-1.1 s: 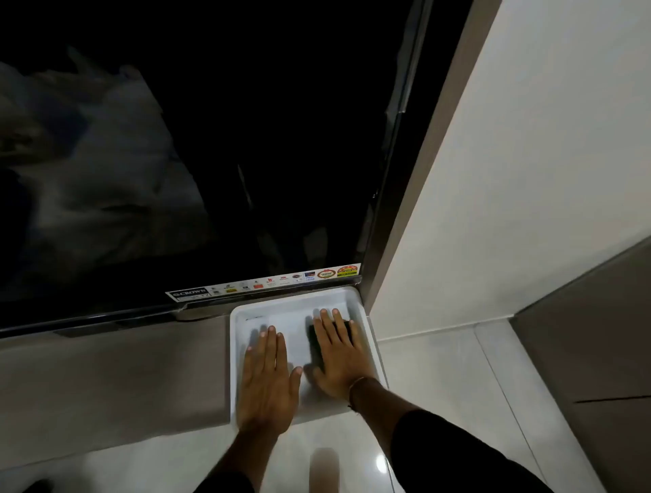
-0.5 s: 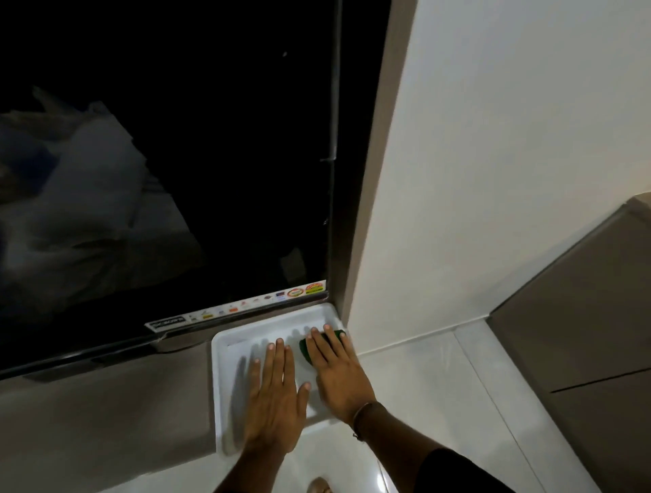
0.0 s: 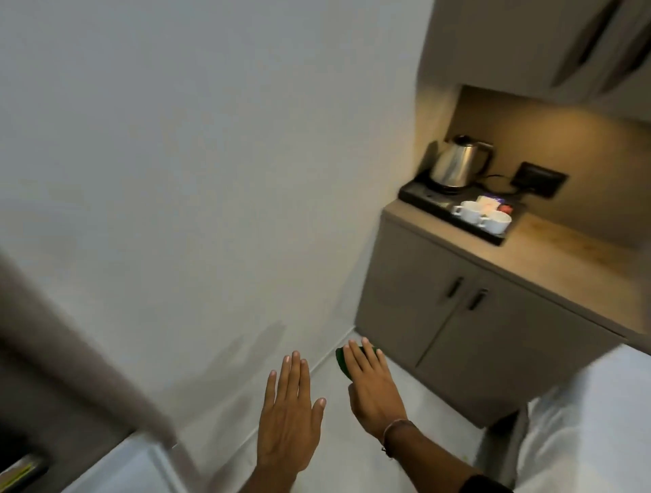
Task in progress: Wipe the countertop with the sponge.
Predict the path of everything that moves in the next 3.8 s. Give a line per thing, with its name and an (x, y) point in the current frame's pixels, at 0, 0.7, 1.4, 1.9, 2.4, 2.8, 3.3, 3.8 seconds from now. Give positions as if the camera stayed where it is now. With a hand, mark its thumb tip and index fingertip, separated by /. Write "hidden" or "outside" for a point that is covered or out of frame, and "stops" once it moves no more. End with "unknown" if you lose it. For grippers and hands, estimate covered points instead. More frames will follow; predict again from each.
green sponge: (353, 361) (587, 277) (591, 272) (579, 271) (594, 261) (598, 252) (597, 256) (591, 250)
left hand: (332, 397)/(311, 356) (544, 279)/(535, 254) (552, 266)/(547, 250) stops
right hand: (366, 375)/(358, 337) (585, 286)/(590, 264) (576, 272)/(587, 261) (574, 276)/(574, 259) (592, 269)/(588, 255) (596, 259)/(592, 246) (594, 261)/(588, 247) (590, 251)/(587, 239)

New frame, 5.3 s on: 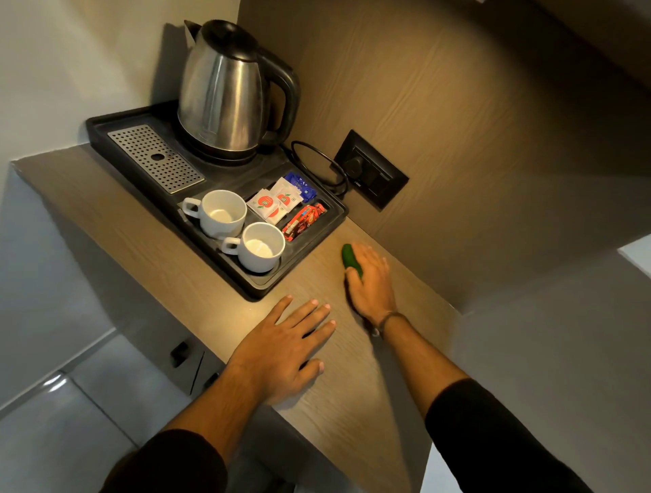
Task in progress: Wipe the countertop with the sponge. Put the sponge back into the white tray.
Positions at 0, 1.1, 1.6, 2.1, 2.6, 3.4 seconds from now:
green sponge: (355, 261) (374, 312) (384, 372) (342, 418) (261, 432) hidden
left hand: (326, 358)/(335, 317) (325, 358)/(333, 318) (324, 358)/(334, 317) (315, 357)/(326, 315) (171, 457)/(175, 380) unknown
right hand: (350, 269)/(353, 245) (376, 314)/(374, 283) (381, 381)/(381, 341) (337, 424)/(357, 375) (245, 472)/(260, 409) unknown

